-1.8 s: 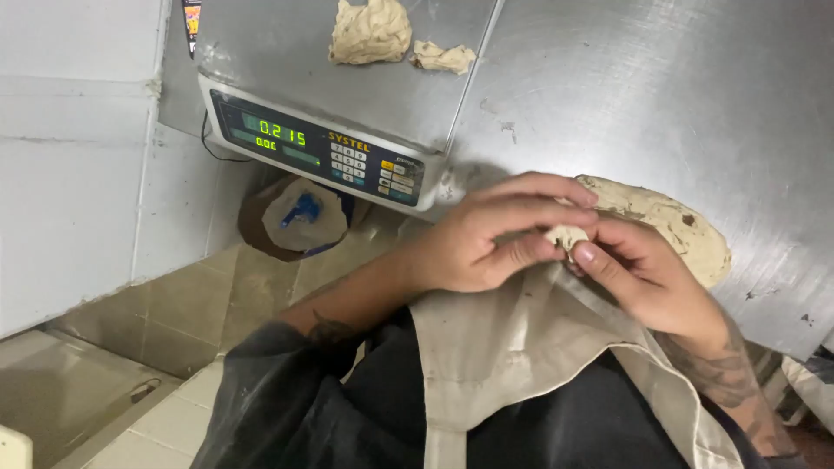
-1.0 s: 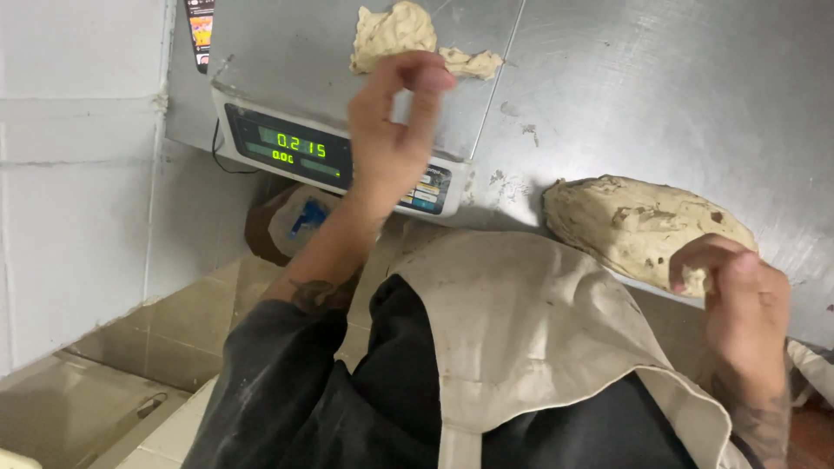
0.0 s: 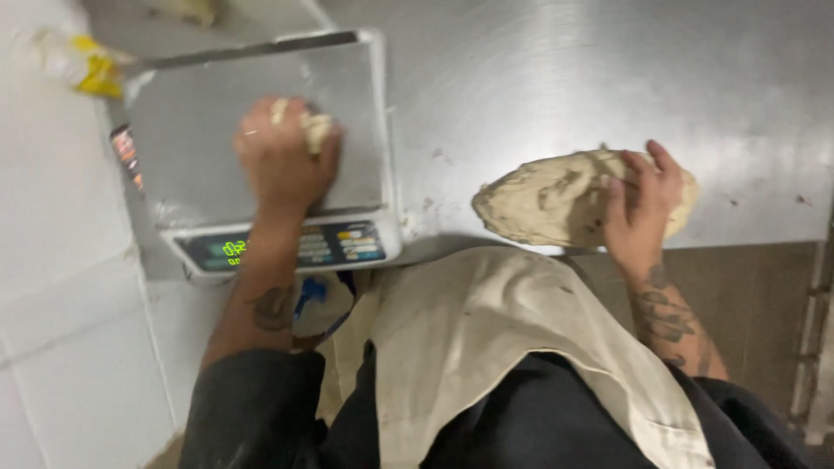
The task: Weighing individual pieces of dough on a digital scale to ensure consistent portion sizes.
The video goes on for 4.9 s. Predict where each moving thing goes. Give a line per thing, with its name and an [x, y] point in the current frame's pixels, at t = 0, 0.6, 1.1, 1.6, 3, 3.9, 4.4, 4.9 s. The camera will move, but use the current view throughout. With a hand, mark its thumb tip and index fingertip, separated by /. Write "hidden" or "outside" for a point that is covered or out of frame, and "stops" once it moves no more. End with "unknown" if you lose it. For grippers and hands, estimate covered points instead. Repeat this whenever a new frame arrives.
large speckled dough mass: [584, 198] [702, 195] [623, 199] [585, 207] [625, 202] [616, 196] [617, 195] [592, 203]
dough portion: [302, 126] [589, 199] outside [785, 60] stops
dough portion: hidden hidden hidden hidden [509, 157] [273, 140] [257, 159] [257, 159]
left hand: [335, 126]/[308, 115] [625, 159]/[633, 123] [554, 197]/[546, 184] [511, 229]/[487, 192] [540, 139]/[525, 137] [227, 137]/[237, 121] [545, 187]/[541, 149] [522, 192]/[505, 181]
right hand: [616, 181]/[622, 157] [600, 144]/[562, 145] outside [673, 203]/[673, 180] [485, 197]/[505, 102] [501, 210]/[507, 193] [536, 221]/[528, 155] [573, 205]/[580, 175]

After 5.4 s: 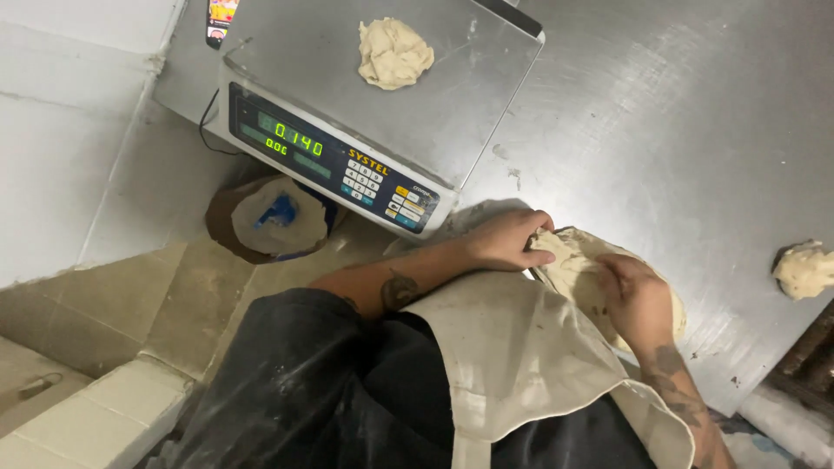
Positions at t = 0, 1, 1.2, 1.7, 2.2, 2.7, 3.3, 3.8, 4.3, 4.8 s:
large speckled dough mass: [599, 280] [601, 284] [575, 284] [633, 290] [621, 299] [657, 301] [628, 283] stops
small dough strip: hidden [719, 218] [474, 99] [434, 95] stops
left hand: [552, 259]/[553, 228] [554, 244]/[554, 220] [566, 237]/[559, 235] [613, 244]/[576, 236] [644, 188]/[601, 196] [660, 267]/[605, 236] [453, 63]/[448, 21] [574, 263]/[592, 266] [579, 246]/[588, 249] [547, 162]/[539, 154]
right hand: [599, 269]/[596, 257] [758, 229]/[753, 190] [556, 138]/[591, 80] [554, 265]/[568, 206] [580, 266]/[597, 271] [567, 242]/[560, 201] [569, 263]/[550, 275] [584, 258]/[600, 215] [594, 260]/[592, 215] [577, 265]/[550, 284]

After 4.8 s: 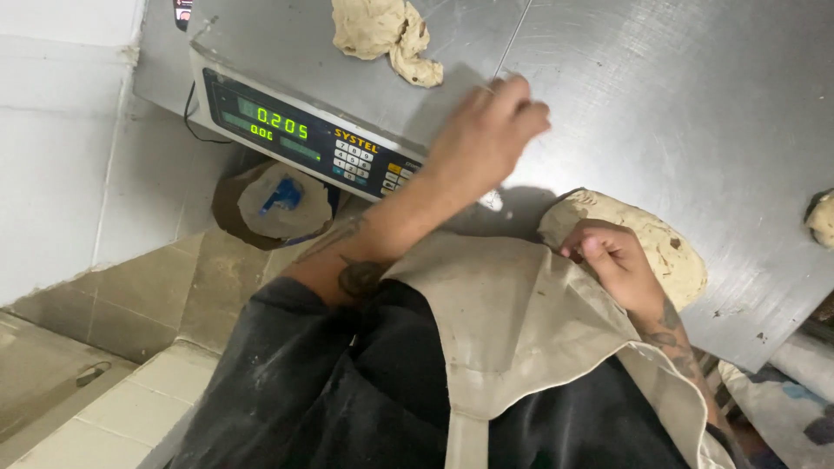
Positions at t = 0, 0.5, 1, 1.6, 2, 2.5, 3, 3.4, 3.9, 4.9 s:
left hand: [550, 127]/[542, 119] [479, 56]/[473, 42] [582, 266]/[605, 224] [579, 190]/[576, 183] [483, 54]/[482, 46] [511, 124]/[513, 115] [536, 172]/[541, 166] [584, 266]/[608, 214] [557, 215]/[558, 212] [457, 33]/[431, 26]
right hand: [588, 237]/[561, 257] [612, 218]/[565, 209] [645, 224]/[645, 181] [571, 225]/[558, 227] [571, 227]/[553, 234] [594, 214]/[591, 208] [588, 220]/[599, 218] [591, 227]/[597, 225] [558, 219]/[537, 223] [570, 215]/[556, 230]

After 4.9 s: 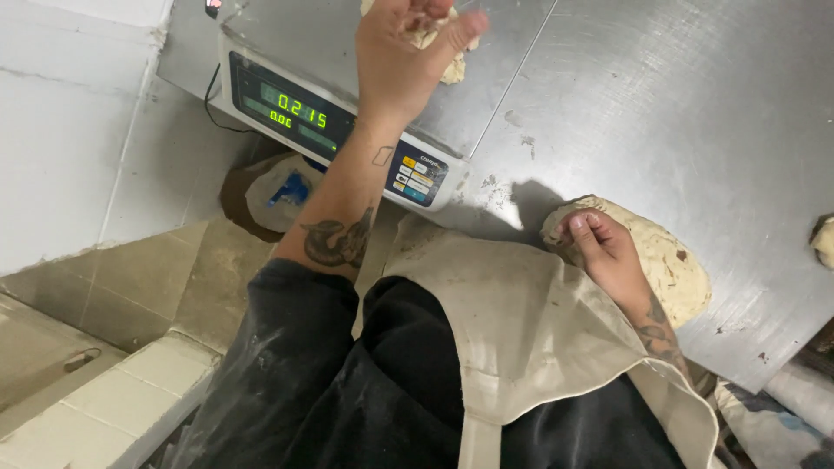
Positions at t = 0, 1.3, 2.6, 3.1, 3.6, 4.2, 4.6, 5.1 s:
large speckled dough mass: [639, 254] [639, 254] [639, 254] [639, 254] [639, 254] [639, 263] [646, 270] [682, 279]
dough portion: [404, 26] [422, 24] outside [535, 64] [721, 258] [803, 198] stops
left hand: [475, 23]/[450, 16] [482, 44]/[434, 8] outside [566, 42]/[551, 42] [805, 209]/[810, 187] [564, 250]/[584, 205] [593, 251]/[581, 217] [641, 224]/[632, 202]
right hand: [574, 218]/[559, 232] [597, 220]/[588, 200] [633, 258]/[627, 247] [642, 249]/[620, 240] [809, 219]/[753, 183] [783, 264]/[799, 251] [588, 302]/[646, 235] [536, 261]/[548, 216]

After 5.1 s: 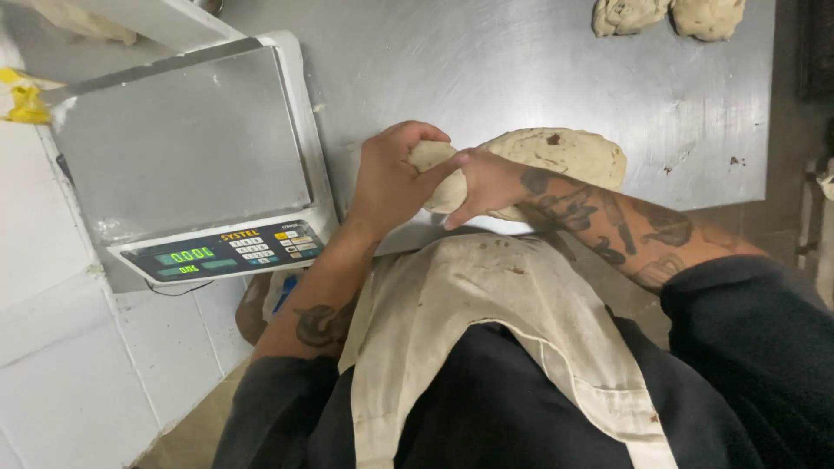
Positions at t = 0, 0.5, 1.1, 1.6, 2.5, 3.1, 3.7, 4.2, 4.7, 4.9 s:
large speckled dough mass: [541, 169] [537, 169] [538, 166] [537, 169] [509, 177] stops
dough portion: [438, 176] [415, 172] [401, 167] [180, 138] [227, 143] [183, 139] [365, 182] [367, 215] [356, 191] [353, 195]
left hand: [464, 155]/[449, 142] [434, 145]/[415, 134] [412, 144]/[388, 129] [286, 146]/[209, 118] [453, 178]/[451, 152] [209, 173]/[219, 169] [308, 195]/[292, 188] [289, 173]/[279, 204] [261, 165]/[280, 162] [292, 153]/[283, 173]
right hand: [442, 234]/[438, 188] [432, 215]/[426, 202] [421, 222]/[430, 180] [427, 218]/[435, 188] [509, 166]/[504, 149] [474, 169]/[466, 170] [356, 201]/[315, 97] [309, 208]/[275, 150] [318, 214]/[284, 124] [326, 211]/[296, 154]

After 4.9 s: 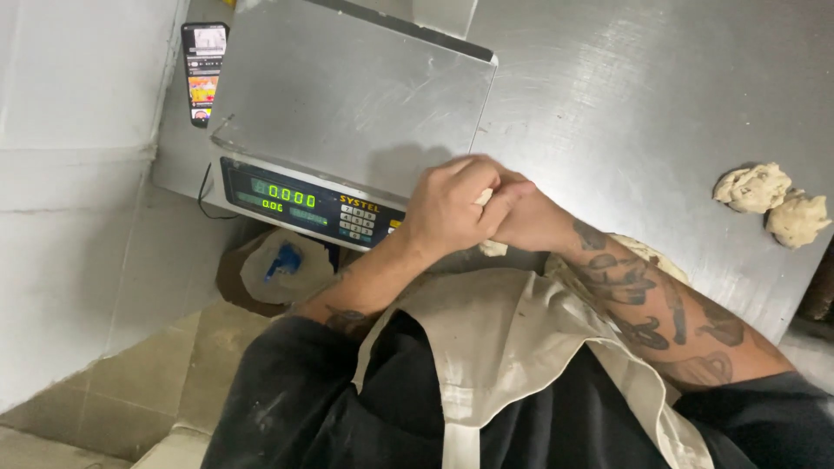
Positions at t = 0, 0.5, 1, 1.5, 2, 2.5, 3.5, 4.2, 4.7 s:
dough portion: [491, 228] [449, 168] [384, 105] [384, 105] [384, 93] [536, 231] [426, 111] [448, 131] [467, 114]
left hand: [525, 185]/[493, 192] [322, 148]/[344, 175] [546, 282]/[529, 163] [556, 285]/[552, 249] [440, 129]/[399, 97] [511, 231]/[521, 213] [455, 235]/[437, 247] [599, 269]/[581, 220] [472, 134]/[449, 103]
right hand: [471, 232]/[469, 170] [419, 196]/[406, 164] [496, 223]/[482, 228] [645, 268]/[631, 290] [631, 276]/[649, 257] [481, 279]/[550, 153] [427, 186]/[426, 148] [643, 238]/[616, 238] [597, 284]/[624, 246]

